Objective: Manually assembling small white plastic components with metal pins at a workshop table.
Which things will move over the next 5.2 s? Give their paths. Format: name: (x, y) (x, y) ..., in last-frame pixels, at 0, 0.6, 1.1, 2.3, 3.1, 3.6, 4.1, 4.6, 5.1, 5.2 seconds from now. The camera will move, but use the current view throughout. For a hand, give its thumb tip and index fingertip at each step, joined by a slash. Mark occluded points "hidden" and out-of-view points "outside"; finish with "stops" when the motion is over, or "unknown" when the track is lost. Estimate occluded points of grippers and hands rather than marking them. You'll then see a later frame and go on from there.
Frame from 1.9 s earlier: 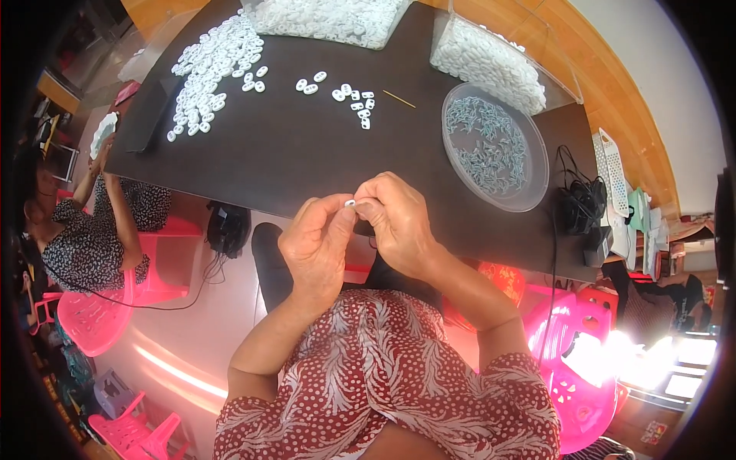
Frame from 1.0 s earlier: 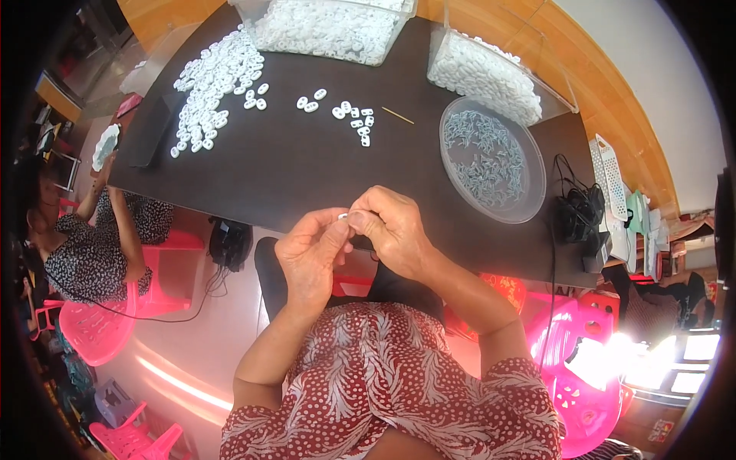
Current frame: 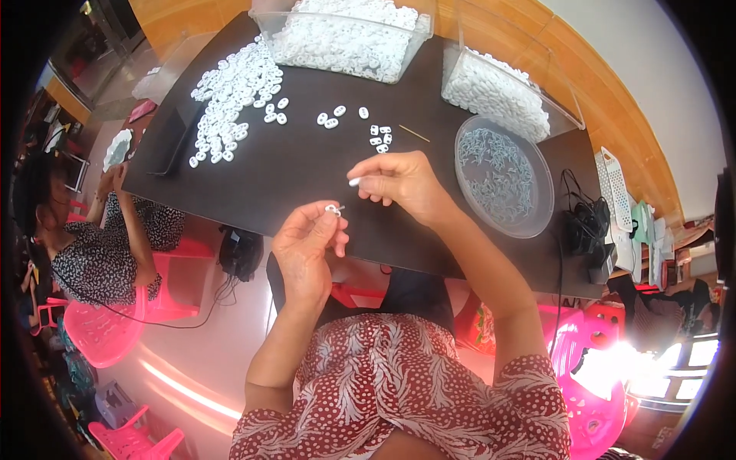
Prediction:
white plastic insert with metal pin: (332, 209) (348, 209) hidden (359, 231) (356, 234) (355, 235) (356, 233) (357, 231) (366, 234) (367, 234)
white oval plastic shell: (355, 182) (372, 215) (382, 212) (373, 218) (370, 221) (366, 226) (361, 230) (364, 228) stops
left hand: (331, 211)/(334, 207) (346, 211)/(349, 204) unknown
right hand: (362, 181)/(354, 179) (373, 212)/(367, 204) (386, 208)/(376, 201) (379, 214)/(370, 207) (377, 218)/(370, 210) (374, 221)/(366, 212) (373, 226)/(364, 218) (374, 235)/(365, 218) (370, 240)/(365, 216) (369, 241)/(365, 216)

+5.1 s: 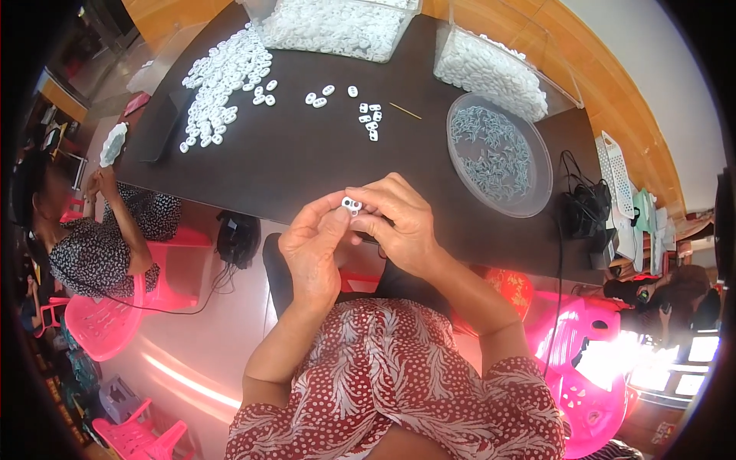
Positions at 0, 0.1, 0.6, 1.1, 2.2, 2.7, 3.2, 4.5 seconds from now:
white plastic insert with metal pin: (353, 212) (353, 212) (351, 219) (346, 223) (343, 240) (341, 246) (337, 233) hidden
white oval plastic shell: (352, 204) (352, 205) (348, 210) (343, 214) (341, 232) (339, 240) (338, 229) hidden
left hand: (343, 210)/(345, 197) (341, 210)/(343, 198) (342, 218)/(338, 192) (334, 224)/(332, 199) (324, 244)/(330, 223) (327, 249)/(331, 232) (317, 236)/(324, 212) (349, 121)/(350, 119)

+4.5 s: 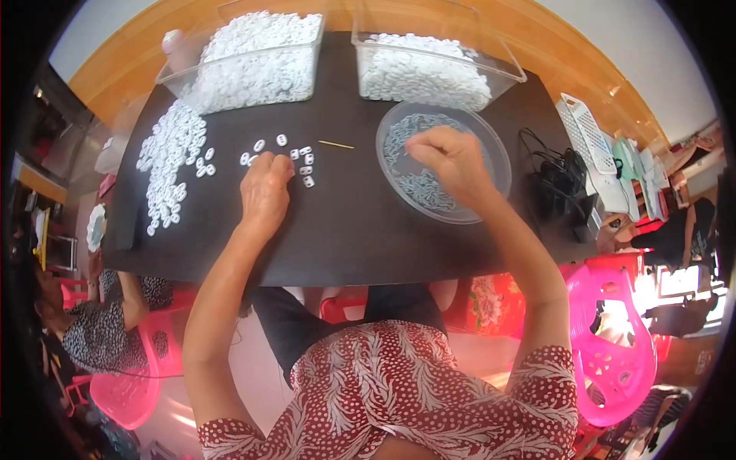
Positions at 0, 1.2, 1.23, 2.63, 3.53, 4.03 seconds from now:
white two-hole plastic insert: hidden (312, 239) (315, 238) (308, 254) hidden hidden
left hand: (286, 170)/(286, 168) (310, 235)/(310, 232) (313, 236)/(313, 233) (309, 253)/(311, 250) unknown
right hand: (417, 150)/(413, 146) (413, 162)/(413, 156) (416, 156)/(416, 150) (383, 127)/(383, 126) (415, 148)/(414, 150) (415, 156)/(419, 156)

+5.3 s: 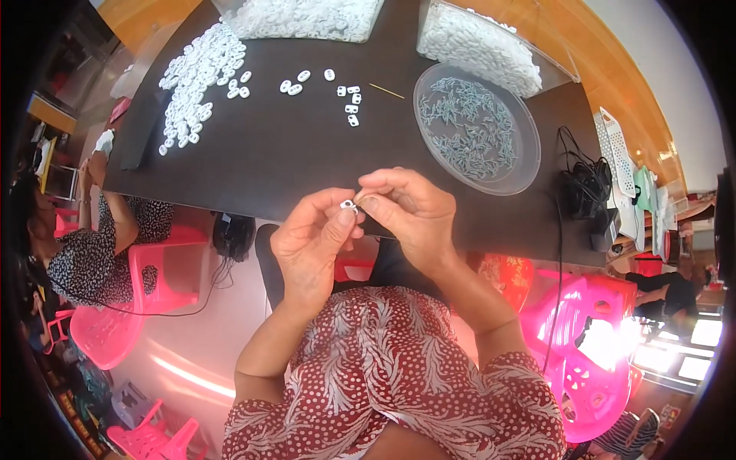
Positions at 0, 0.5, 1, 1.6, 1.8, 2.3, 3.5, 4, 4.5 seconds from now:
white oval plastic shell: (329, 75) (329, 75) (329, 75) (329, 75) (329, 75) (329, 75) (329, 75) (328, 90) (333, 166)
white two-hole plastic insert: (347, 205) (342, 212) (340, 214) (338, 217) (337, 218) (336, 222) (308, 190) (294, 191) (312, 189)
small metal pin: (358, 207) (352, 214) (350, 216) (349, 216) (347, 217) hidden (316, 185) (301, 186) (321, 182)
left hand: (348, 211)/(348, 192) (344, 218)/(343, 198) (342, 222)/(341, 201) (341, 223)/(337, 206) (339, 224)/(335, 205) (337, 222)/(334, 207) (309, 195)/(309, 179) (293, 195)/(293, 179) (311, 192)/(313, 177)
right hand: (367, 200)/(366, 177) (364, 209)/(362, 187) (364, 211)/(362, 189) (356, 214)/(355, 207) (354, 214)/(354, 209) (346, 215)/(349, 213) (340, 72)/(348, 71) (335, 85)/(340, 82) (343, 161)/(335, 153)

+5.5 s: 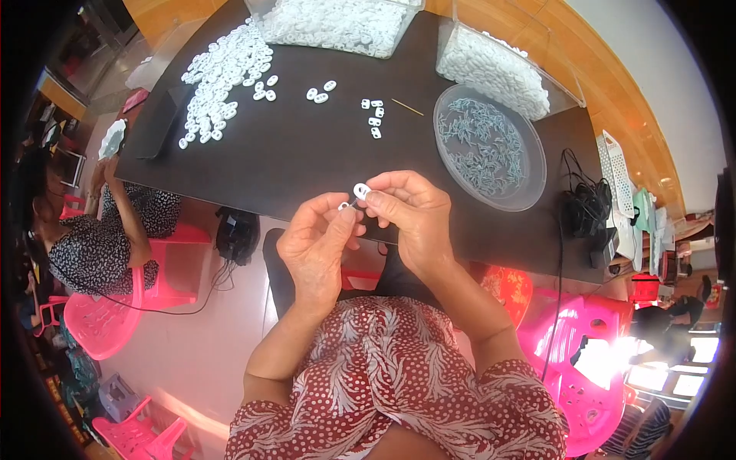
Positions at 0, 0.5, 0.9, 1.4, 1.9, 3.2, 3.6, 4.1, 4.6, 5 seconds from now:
white oval plastic shell: (362, 191) (360, 192) (360, 193) (358, 195) (354, 201) (356, 205) (354, 211) (352, 215) (348, 222) (346, 228)
white two-hole plastic insert: (344, 206) (343, 207) (344, 208) (344, 209) (345, 209) (359, 213) (358, 220) (355, 226) (351, 232) (348, 238)
left hand: (348, 210)/(346, 197) (350, 211)/(346, 197) (350, 213)/(346, 199) (349, 213)/(346, 200) (351, 214)/(347, 198) (345, 209)/(347, 193) (348, 219)/(346, 194) (342, 229)/(341, 203) (339, 233)/(340, 210) (332, 239)/(337, 216)
right hand: (372, 194)/(371, 184) (371, 195)/(371, 186) (372, 197)/(372, 186) (370, 197)/(370, 187) (368, 206)/(366, 196) (364, 220)/(368, 197) (359, 228)/(368, 199) (353, 235)/(365, 202) (349, 239)/(359, 210) (347, 241)/(355, 215)

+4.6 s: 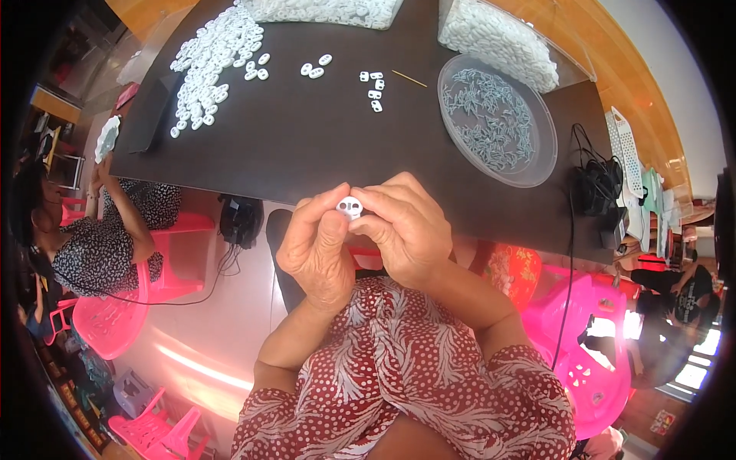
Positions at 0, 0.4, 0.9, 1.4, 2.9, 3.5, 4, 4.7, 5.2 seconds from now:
white oval plastic shell: (348, 206) (346, 213) (346, 225) (344, 231) hidden hidden hidden hidden hidden
white two-hole plastic insert: (353, 215) (350, 222) (348, 233) (347, 238) hidden hidden hidden hidden hidden
white two-hole plastic insert: (376, 106) (376, 106) (376, 106) (376, 106) (376, 106) (376, 106) (376, 106) (378, 129) (381, 149)
small metal pin: hidden hidden hidden hidden hidden hidden hidden (425, 152) (385, 146)
left hand: (339, 216)/(340, 191) (332, 224)/(337, 198) (329, 237)/(335, 210) (328, 242)/(335, 220) (364, 173)/(366, 164) (360, 177)/(364, 168) (363, 169)/(365, 157) (370, 109)/(373, 103) (380, 154)/(381, 141)
right hand: (351, 222)/(361, 191) (349, 225)/(356, 196) (344, 237)/(356, 210) (345, 242)/(353, 215) (464, 114)/(464, 110) (458, 115)/(464, 112) (473, 105)/(478, 103) (430, 154)/(433, 153) (390, 150)/(394, 147)

